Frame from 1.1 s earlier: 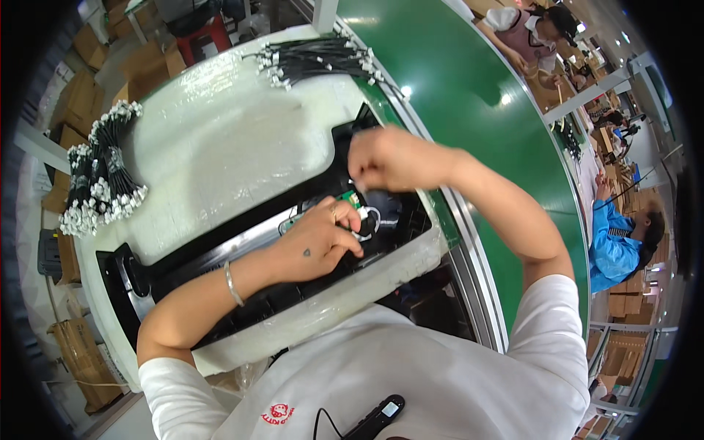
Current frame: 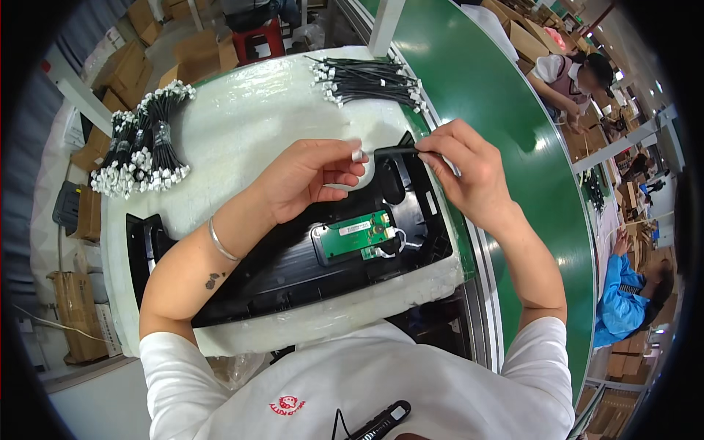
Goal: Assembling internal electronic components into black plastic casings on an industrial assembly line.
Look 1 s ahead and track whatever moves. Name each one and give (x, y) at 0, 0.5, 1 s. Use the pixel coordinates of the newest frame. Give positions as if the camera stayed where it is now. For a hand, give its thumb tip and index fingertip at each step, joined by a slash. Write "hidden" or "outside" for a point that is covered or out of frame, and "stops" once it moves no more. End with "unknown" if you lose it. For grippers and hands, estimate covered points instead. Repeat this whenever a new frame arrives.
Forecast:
black cable with white connectors: (409, 151) (421, 174) (432, 167)
left hand: (349, 142)/(361, 156) (358, 191)/(358, 187) (369, 194)/(368, 184)
right hand: (429, 153)/(427, 144) (388, 201)/(381, 191) (407, 209)/(401, 200)

